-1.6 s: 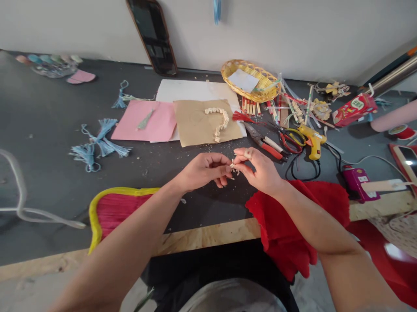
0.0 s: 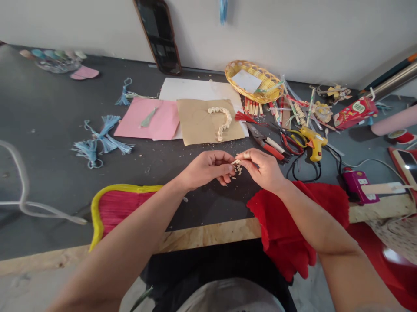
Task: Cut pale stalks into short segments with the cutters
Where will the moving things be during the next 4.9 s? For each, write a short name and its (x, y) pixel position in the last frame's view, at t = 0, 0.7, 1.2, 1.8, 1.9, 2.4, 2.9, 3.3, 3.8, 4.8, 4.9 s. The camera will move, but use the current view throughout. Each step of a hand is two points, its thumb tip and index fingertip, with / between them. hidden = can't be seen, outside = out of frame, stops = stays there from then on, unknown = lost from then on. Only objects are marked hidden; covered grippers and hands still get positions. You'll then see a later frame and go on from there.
pruning shears with red and white handles: (267, 143) (267, 143) (267, 143) (267, 143) (265, 139) (277, 124) (274, 122) (280, 119) (276, 127) (281, 123) (280, 123)
small pale stalk piece: (235, 162) (235, 161) (235, 161) (222, 142) (219, 140) (219, 140) (218, 139) (225, 145) (235, 162) stops
left hand: (238, 169)/(237, 167) (239, 164)/(235, 168) (237, 164)/(234, 169) (226, 145)/(224, 148) (223, 142)/(221, 146) (220, 141)/(220, 145) (220, 140)/(221, 144) (225, 148)/(226, 151) (236, 165)/(238, 165) (237, 167)/(236, 171) (234, 163)/(233, 167)
right hand: (240, 161)/(236, 162) (240, 161)/(235, 160) (240, 161)/(235, 161) (259, 146)/(258, 145) (261, 146)/(266, 145) (271, 132)/(271, 137) (266, 144)/(270, 141) (263, 142)/(270, 140) (262, 143)/(265, 144) (271, 131)/(271, 138) (271, 132)/(271, 136)

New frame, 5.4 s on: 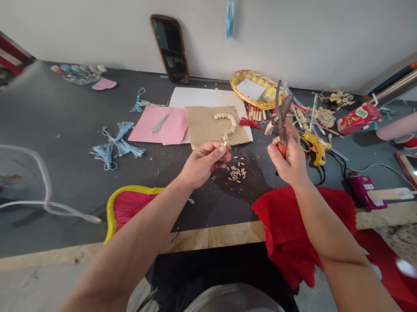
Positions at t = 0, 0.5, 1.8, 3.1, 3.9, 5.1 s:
pruning shears with red and white handles: (280, 123) (291, 121) (243, 154) (242, 160) (243, 158) (246, 160)
left hand: (227, 148)/(227, 151) (227, 148)/(227, 150) (222, 143)/(223, 146) (222, 149)/(223, 153) (223, 147)/(224, 150) (227, 157)/(224, 159)
right hand: (268, 149)/(270, 148) (296, 144)/(284, 144) (252, 165)/(247, 158) (253, 166)/(246, 153) (254, 166)/(247, 148) (256, 164)/(252, 153)

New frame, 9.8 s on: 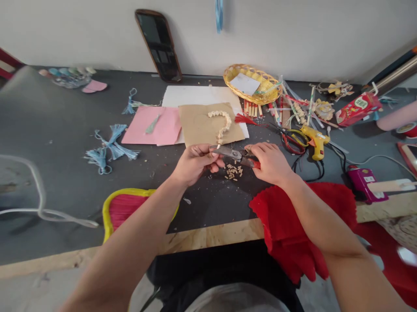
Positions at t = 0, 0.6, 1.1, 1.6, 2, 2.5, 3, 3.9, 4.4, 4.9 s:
pruning shears with red and white handles: (242, 158) (240, 156) (241, 157) (240, 155) (241, 157) (234, 164) (257, 141) hidden hidden (258, 141)
small pale stalk piece: (218, 148) (216, 145) (218, 147) (217, 143) (218, 147) (215, 146) (217, 147) (207, 139) (209, 139) (211, 139)
light blue tassel: (129, 106) (129, 106) (129, 106) (129, 106) (129, 106) (129, 106) (129, 106) (129, 106) (140, 108) (163, 102)
left hand: (224, 155)/(219, 157) (222, 152)/(218, 155) (223, 155)/(219, 158) (222, 150)/(219, 153) (223, 155)/(219, 157) (221, 149)/(218, 154) (223, 148)/(221, 152) (211, 136)/(214, 145) (209, 140)/(209, 135) (214, 138)/(216, 146)
right hand: (252, 161)/(246, 150) (250, 160)/(246, 152) (252, 161)/(247, 150) (250, 161)/(246, 151) (251, 161)/(245, 150) (247, 161)/(244, 159) (254, 151)/(264, 135) (139, 96)/(130, 95) (134, 96)/(135, 96) (162, 85)/(158, 85)

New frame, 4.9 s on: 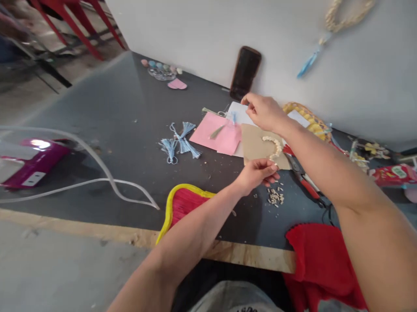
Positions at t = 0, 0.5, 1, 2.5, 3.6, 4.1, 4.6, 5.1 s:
small pale stalk piece: (276, 165) (275, 166) (283, 174) (283, 176) (289, 192) (289, 200) stops
left hand: (282, 166)/(277, 171) (281, 170)/(278, 169) (287, 178)/(280, 175) (286, 180)/(283, 173) (292, 196)/(286, 195) (292, 203)/(285, 204) stops
right hand: (247, 108)/(241, 106) (289, 169)/(283, 169) (307, 183)/(296, 181) (284, 185)/(278, 184) (291, 193)/(289, 192) (290, 202)/(289, 200) stops

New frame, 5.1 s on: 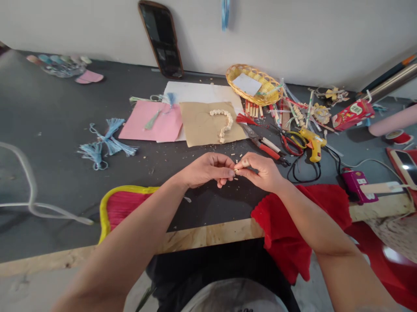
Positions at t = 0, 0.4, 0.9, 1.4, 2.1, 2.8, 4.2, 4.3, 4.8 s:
pruning shears with red and white handles: (261, 141) (261, 141) (261, 141) (261, 141) (261, 141) (261, 141) (262, 140) (259, 140) (275, 120)
small pale stalk piece: (235, 171) (236, 168) (235, 166) (236, 166) (228, 152) (225, 147) (228, 154) (228, 154) (226, 148)
left hand: (237, 174)/(235, 174) (237, 171)/(235, 170) (237, 169)/(234, 168) (238, 170)/(233, 169) (232, 154)/(226, 157) (227, 153)/(222, 153) (231, 158)/(226, 157) (230, 157)/(226, 155) (228, 152)/(224, 153)
right hand: (237, 172)/(235, 172) (238, 169)/(236, 168) (239, 167)/(237, 167) (238, 167)/(237, 168) (243, 159)/(238, 162) (297, 158)/(290, 158) (263, 145)/(263, 138) (258, 146)/(261, 141) (273, 137)/(272, 136)

